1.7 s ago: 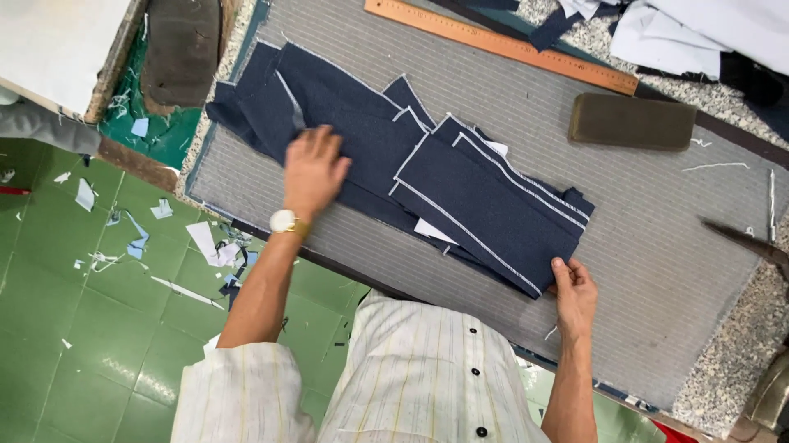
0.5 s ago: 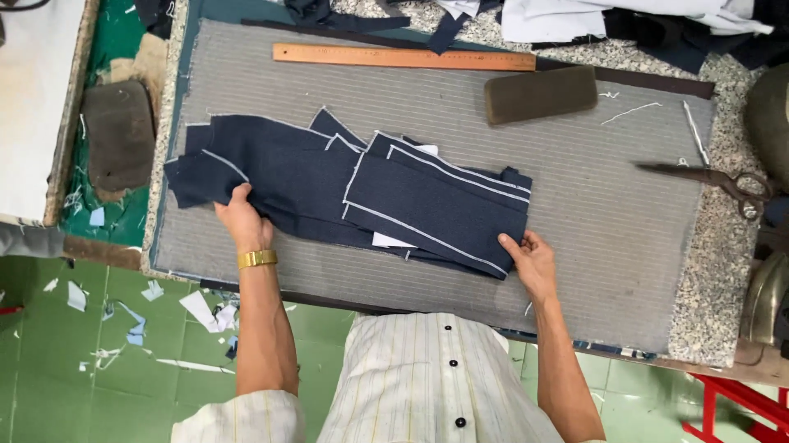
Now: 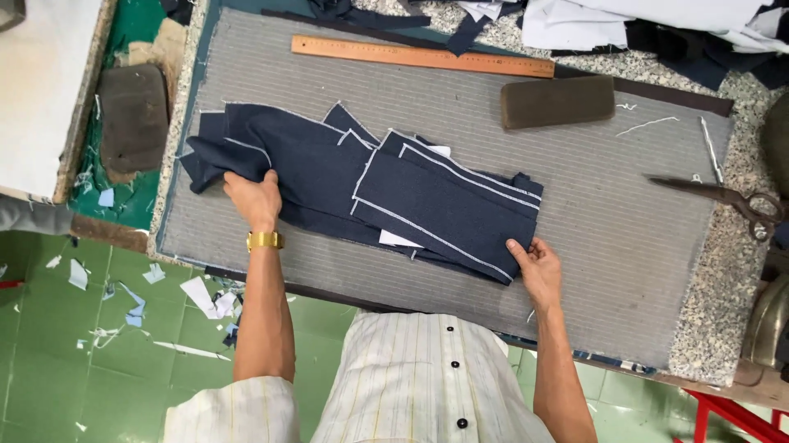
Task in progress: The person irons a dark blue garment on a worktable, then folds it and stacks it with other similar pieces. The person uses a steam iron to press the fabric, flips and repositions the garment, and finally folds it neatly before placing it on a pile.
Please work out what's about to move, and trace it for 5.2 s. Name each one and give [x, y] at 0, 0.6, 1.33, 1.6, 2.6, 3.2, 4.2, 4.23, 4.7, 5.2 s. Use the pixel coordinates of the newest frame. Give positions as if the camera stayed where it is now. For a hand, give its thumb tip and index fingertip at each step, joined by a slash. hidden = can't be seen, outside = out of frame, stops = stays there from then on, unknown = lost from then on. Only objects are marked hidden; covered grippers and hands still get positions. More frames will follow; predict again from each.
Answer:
dark blue garment with white edge stitching: [365, 187] [363, 181] [441, 205] [443, 205] [465, 214] [468, 217] [503, 264] [502, 265] [464, 230] [417, 165]
left hand: [273, 174]/[236, 173] [271, 165]/[249, 163] [448, 267]/[467, 234] [378, 193]/[354, 182] [443, 220]/[438, 200] [442, 219]/[406, 192] [485, 260]/[472, 222] [483, 256]/[464, 212] [456, 226]/[463, 212] [405, 161]/[412, 155]
right hand: [506, 239]/[515, 239] [504, 239]/[513, 237] [508, 245]/[513, 247] [538, 235]/[518, 243] [487, 254]/[494, 247] [505, 249]/[501, 245] [508, 273]/[500, 265] [509, 273]/[501, 265] [483, 239]/[475, 230] [444, 164]/[454, 142]

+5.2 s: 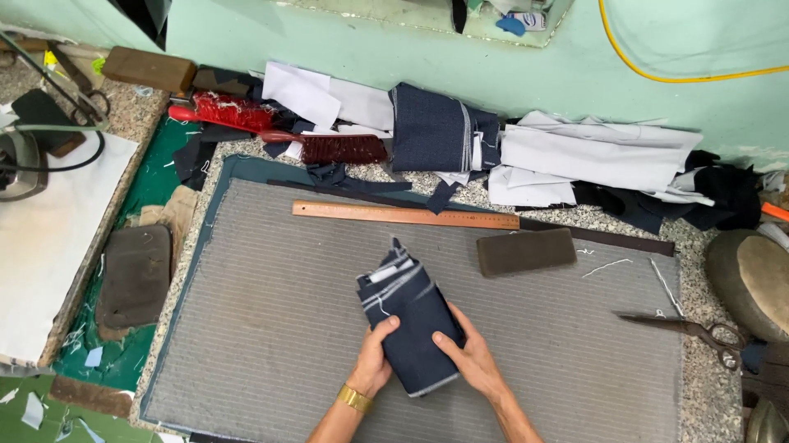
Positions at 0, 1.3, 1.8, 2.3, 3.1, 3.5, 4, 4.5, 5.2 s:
dark blue garment with white edge stitching: [409, 322] [360, 105] [355, 111] stops
dark rectangular block: [526, 251] [526, 251] [526, 251] [526, 251] [526, 251] [526, 251] [526, 251] [515, 247] [431, 218]
large tailor's scissors: [690, 329] [690, 329] [690, 329] [690, 329] [690, 329] [690, 329] [690, 329] [687, 326] [572, 284]
wooden ruler: [406, 214] [406, 214] [406, 214] [406, 214] [406, 214] [406, 214] [406, 214] [406, 214] [399, 194]
thin white strip: [666, 287] [666, 287] [666, 287] [666, 287] [669, 286] [676, 269] stops
left hand: [397, 319]/[403, 309] [359, 102]/[353, 110] [408, 179]/[387, 154] [454, 300]/[449, 274] [459, 326]/[451, 298] [457, 325]/[449, 298] [480, 315]/[465, 279] [513, 274]/[511, 235] [430, 251]/[422, 222]
right hand: [435, 332]/[442, 301] [503, 310]/[505, 298] [500, 312]/[505, 299] [508, 316]/[509, 303] [659, 297]/[672, 288] [635, 269]/[638, 252] [591, 274]/[596, 275] [690, 337]/[689, 315] [570, 300]/[576, 291]

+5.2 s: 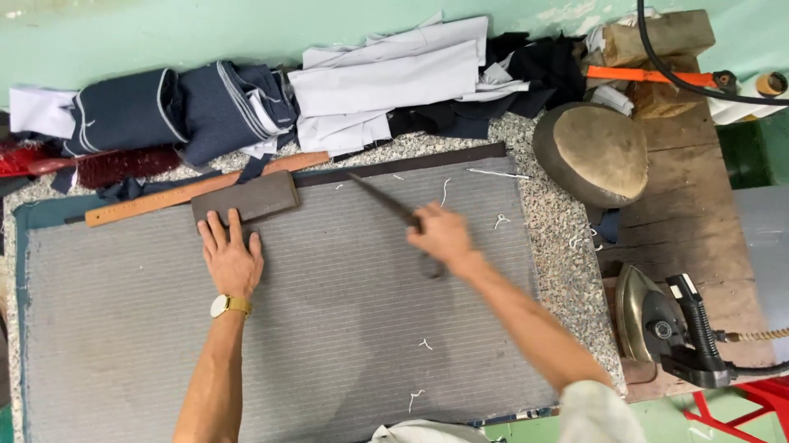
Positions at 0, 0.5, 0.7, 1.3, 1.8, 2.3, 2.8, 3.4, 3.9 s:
large tailor's scissors: [411, 219] [363, 232] stops
loose white thread: [445, 191] [452, 181] [508, 219] [509, 227] stops
dark navy fabric scrap: [528, 105] [528, 105] [528, 105] [528, 105] [528, 105] [523, 107] [478, 135] [510, 141] [510, 141]
right hand: [410, 237]/[417, 225] [413, 222]/[416, 191] [497, 258]/[518, 230] [508, 230]/[512, 211] [474, 140]/[480, 121] [498, 130]/[506, 118] [484, 138]/[483, 138] [508, 102]/[513, 80] [355, 274]/[357, 244]

